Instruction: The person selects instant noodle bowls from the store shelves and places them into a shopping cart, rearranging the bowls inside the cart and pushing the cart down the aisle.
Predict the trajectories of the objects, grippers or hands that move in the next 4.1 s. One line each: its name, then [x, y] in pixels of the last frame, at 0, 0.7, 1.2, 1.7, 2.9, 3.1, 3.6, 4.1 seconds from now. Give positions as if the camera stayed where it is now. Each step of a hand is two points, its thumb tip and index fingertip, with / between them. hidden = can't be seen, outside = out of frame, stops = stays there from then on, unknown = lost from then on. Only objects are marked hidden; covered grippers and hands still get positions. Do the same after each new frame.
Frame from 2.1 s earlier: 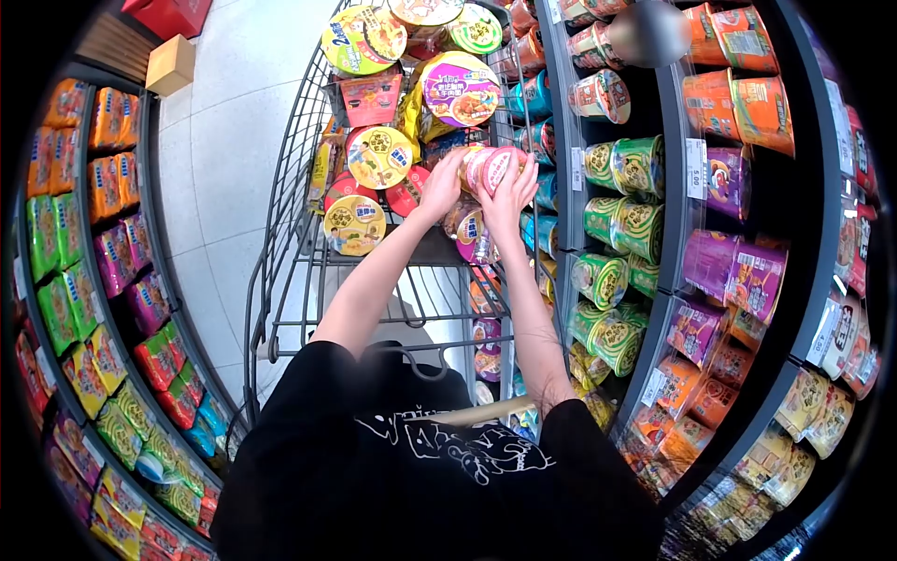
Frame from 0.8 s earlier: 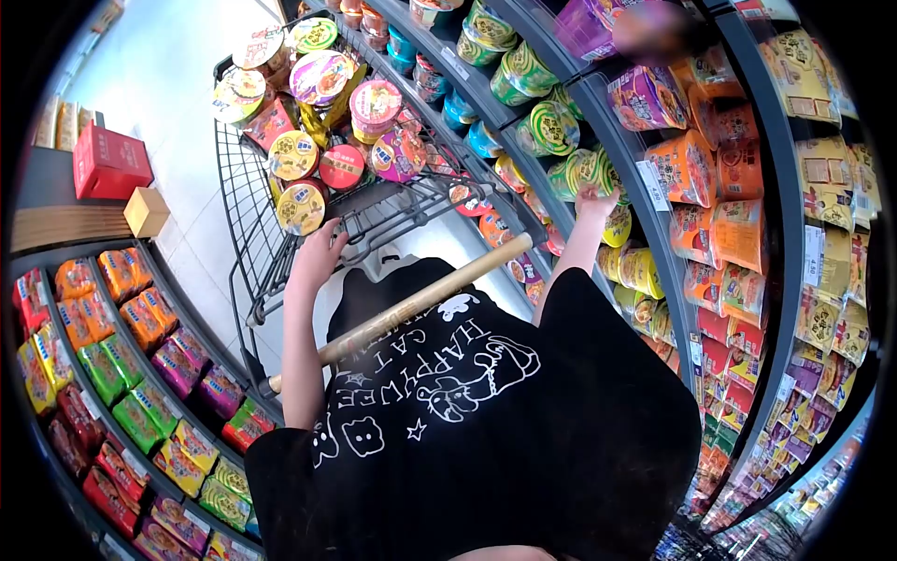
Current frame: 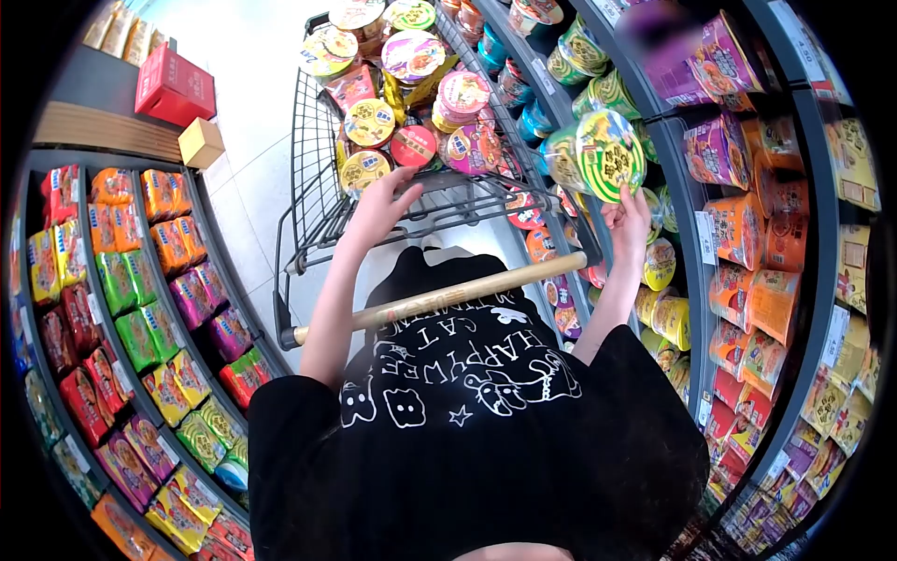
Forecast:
green swirl-lid noodle bowl: [600, 156] [296, 164] [239, 156] [223, 156] [238, 147] [251, 139] [354, 142] [360, 168]
small yellow noodle cup: [369, 122] [362, 127] [357, 130] [406, 142] stops
small yellow noodle cup: [364, 173] [364, 173] [364, 173] [364, 173] [415, 116] stops
left hand: [418, 192]/[410, 171] [240, 196]/[263, 170] [206, 194]/[227, 184] [196, 200]/[216, 181] [211, 185]/[229, 177] [222, 172]/[242, 169] [335, 154]/[338, 147] [351, 136]/[344, 129]
right hand: [625, 186]/[621, 181] [336, 124]/[321, 103] [377, 139]/[334, 116] [423, 164]/[389, 129] [414, 147]/[417, 84] [416, 155]/[413, 95] [429, 177]/[433, 110] [447, 191]/[459, 144]

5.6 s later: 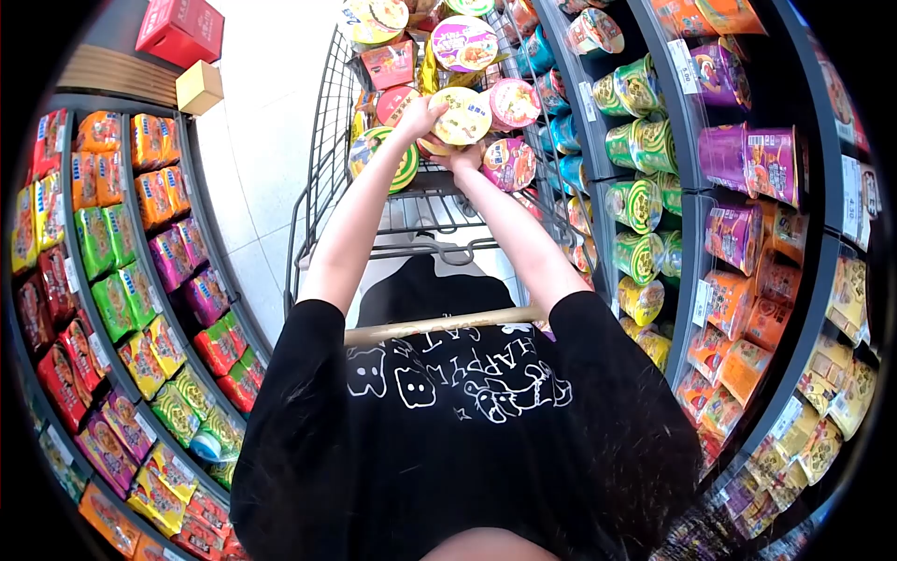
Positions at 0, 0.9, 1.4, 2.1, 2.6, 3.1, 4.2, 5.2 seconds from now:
wire shopping cart: [428, 171] [428, 171] [442, 144] [421, 121] [397, 66] [362, 42] [351, 37] [357, 1]
left hand: [448, 103]/[442, 105] [390, 233]/[387, 199] [383, 266]/[380, 245] [348, 190]/[349, 185] [315, 55]/[312, 42] [278, 40]/[278, 45] [270, 47]/[269, 51] [318, 23]/[315, 36]
right hand: [459, 136]/[465, 133] [542, 265]/[554, 234] [557, 292]/[556, 296] [548, 231]/[546, 238] [509, 139]/[511, 152] [421, 61]/[431, 73] [408, 35]/[413, 45] outside

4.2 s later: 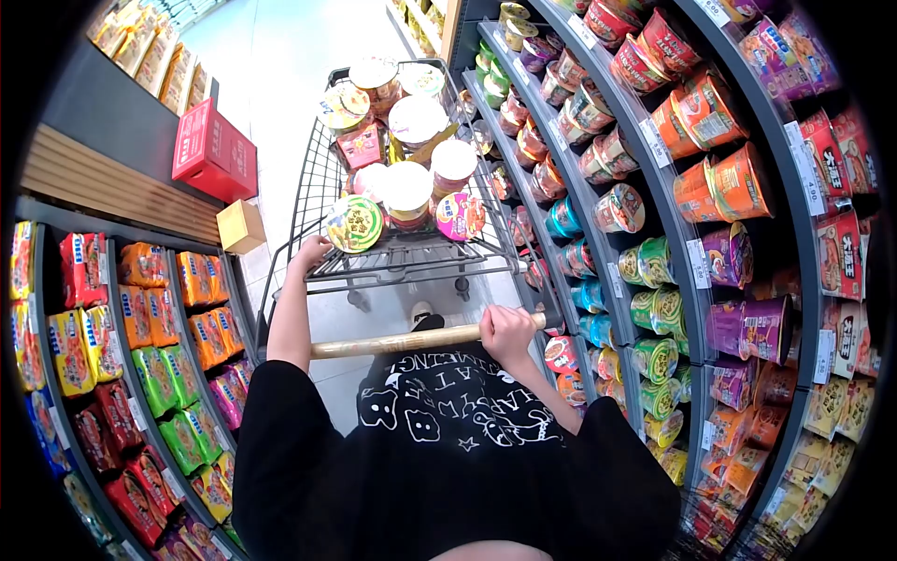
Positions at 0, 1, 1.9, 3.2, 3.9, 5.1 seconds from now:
wire shopping cart: [401, 224] [391, 164] [306, 139] [298, 116] [333, 104] [329, 84]
small yellow noodle cup: [405, 187] [405, 187] [405, 187] [405, 187] [405, 187] [391, 14]
left hand: [331, 246]/[329, 246] [370, 213]/[367, 223] [337, 240]/[336, 227] [244, 225]/[221, 218] [289, 177]/[281, 168] [287, 178]/[280, 173]
right hand: [488, 312]/[492, 321] [539, 147]/[563, 132] [328, 169]/[310, 147] [376, 112]/[352, 98] [396, 76]/[394, 70] [399, 17]/[396, 25]

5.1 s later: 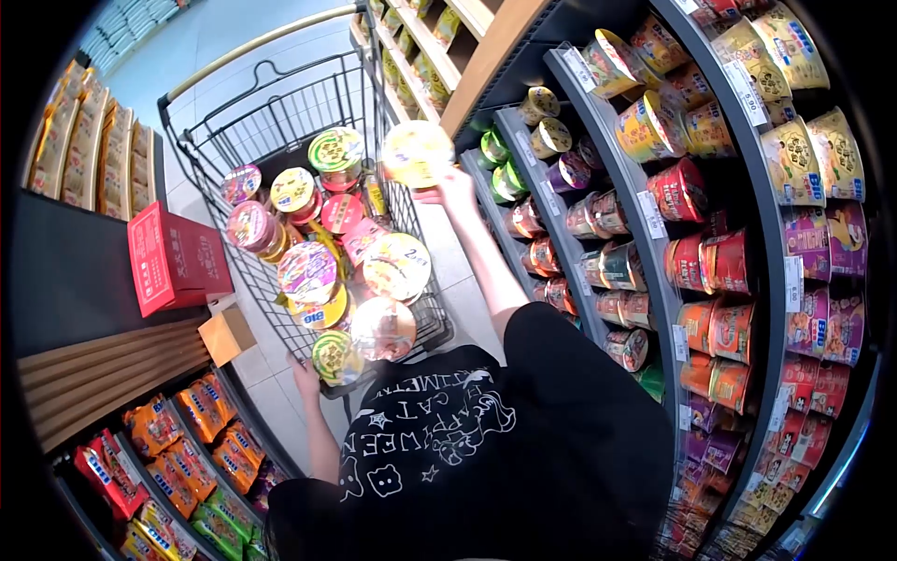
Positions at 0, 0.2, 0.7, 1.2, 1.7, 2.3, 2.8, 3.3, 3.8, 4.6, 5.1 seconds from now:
small yellow noodle cup: [293, 191] [293, 191] [293, 191] [290, 192] [280, 199] [409, 241] [552, 130] [555, 125] stops
small yellow noodle cup: [418, 153] [529, 140] [542, 135] [547, 132] [540, 139] stops
small purple noodle cup: [241, 185] [241, 185] [241, 185] [241, 185] [241, 185] [241, 185] [241, 185] [241, 185] [241, 185] [242, 180] [364, 203]
left hand: [307, 360]/[292, 350] [299, 358]/[279, 356] [326, 332]/[318, 325] [329, 196]/[329, 203] [288, 204]/[303, 203] [406, 257]/[409, 260] [420, 284]/[416, 276] [409, 290]/[399, 277] [361, 250]/[352, 241] [260, 194]/[229, 170] [375, 224]/[336, 185]
right hand: [435, 167]/[426, 173] [540, 152]/[530, 155] [558, 100]/[546, 103] [554, 128]/[541, 134] [524, 271]/[517, 276] [466, 240]/[460, 206] [563, 131]/[561, 128] [580, 112]/[586, 111] [576, 160]/[581, 157] [521, 307]/[527, 298] [467, 263]/[477, 236]

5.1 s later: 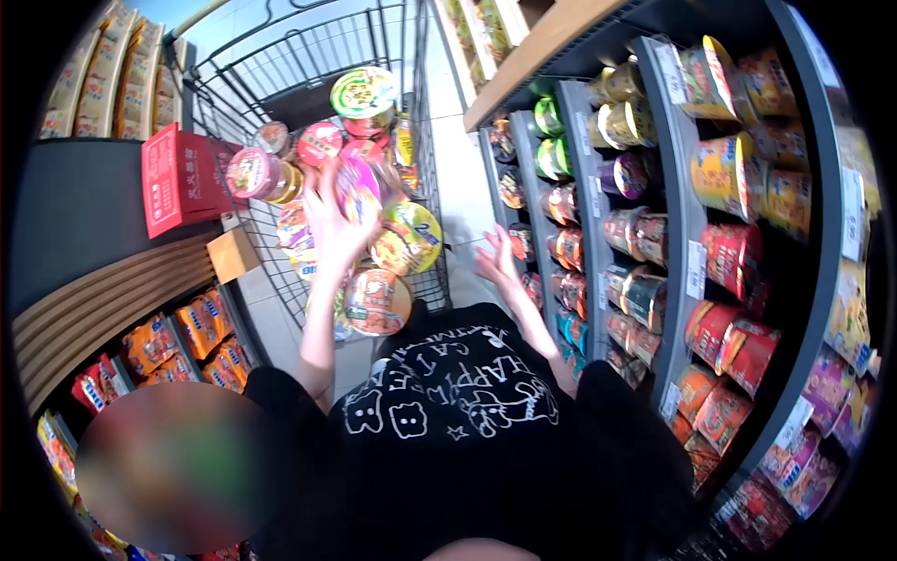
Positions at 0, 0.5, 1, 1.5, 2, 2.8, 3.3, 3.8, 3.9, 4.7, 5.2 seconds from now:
pink noodle cup: [251, 173] [251, 173] [251, 173] [251, 173] [252, 173] [323, 215] [316, 308] [320, 316] stops
small purple noodle cup: [364, 188] [526, 232] [640, 178] stops
orange and white lidded noodle bowl: [376, 302] [376, 302] [376, 302] [376, 302] [376, 302] [376, 302] [376, 302] [376, 302] [376, 302] [411, 334] [584, 365]
left hand: [376, 210]/[335, 161] [463, 324]/[427, 261] [410, 314]/[368, 279] [374, 301]/[345, 275] [243, 181]/[253, 196] [308, 237]/[315, 242] [304, 323]/[311, 328] [308, 330]/[308, 338] [307, 322]/[306, 326] [368, 344]/[359, 331] [456, 345]/[466, 331]
right hand: [479, 262]/[499, 229] [543, 237]/[548, 222] [659, 177]/[664, 178] [663, 183]/[668, 188] [565, 236]/[567, 235] [504, 269]/[505, 262] [493, 272]/[494, 264] [475, 271]/[473, 262] [457, 277]/[454, 272] [423, 351]/[448, 293] [582, 384]/[574, 368]

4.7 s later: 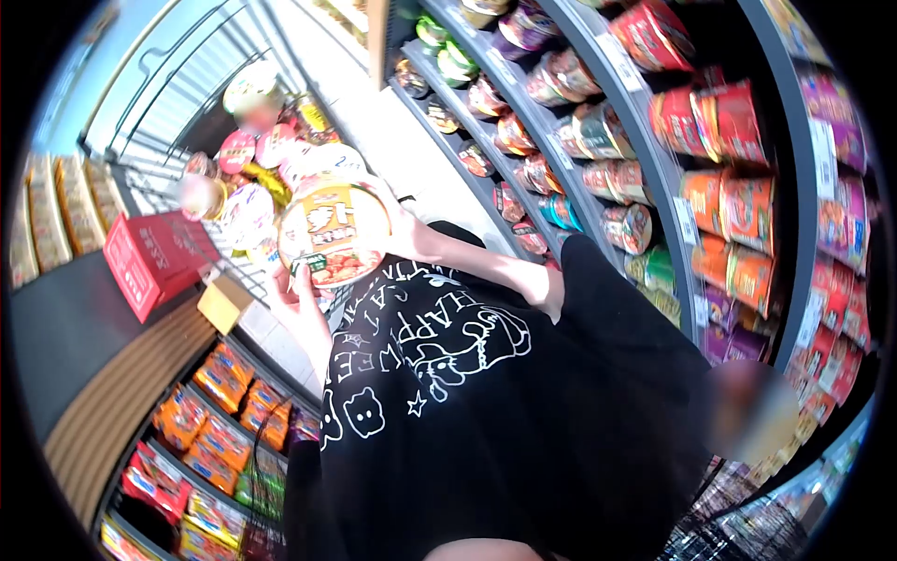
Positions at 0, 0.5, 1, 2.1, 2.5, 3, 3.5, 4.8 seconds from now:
orange and white lidded noodle bowl: [335, 234] [562, 217] [644, 249] hidden hidden hidden hidden hidden
large yellow noodle bowl with a blue 2: [331, 167] [331, 167] [331, 167] [331, 167] [331, 180] [334, 176] [328, 260] [325, 257]
red noodle cup with pale lid: hidden hidden hidden hidden hidden [281, 246] [281, 246] [315, 210]
left hand: [303, 267]/[293, 261] [382, 223]/[390, 208] [341, 209]/[346, 190] [324, 242]/[321, 239] [334, 241]/[328, 237] [332, 254]/[329, 251] [301, 262]/[293, 255] [300, 268]/[287, 262]
right hand: [359, 250]/[358, 182] [575, 237]/[562, 230] [663, 260]/[646, 254] [492, 180]/[490, 174] [343, 191]/[355, 197] [353, 179]/[361, 190] [346, 245]/[362, 249] [354, 203]/[358, 205]

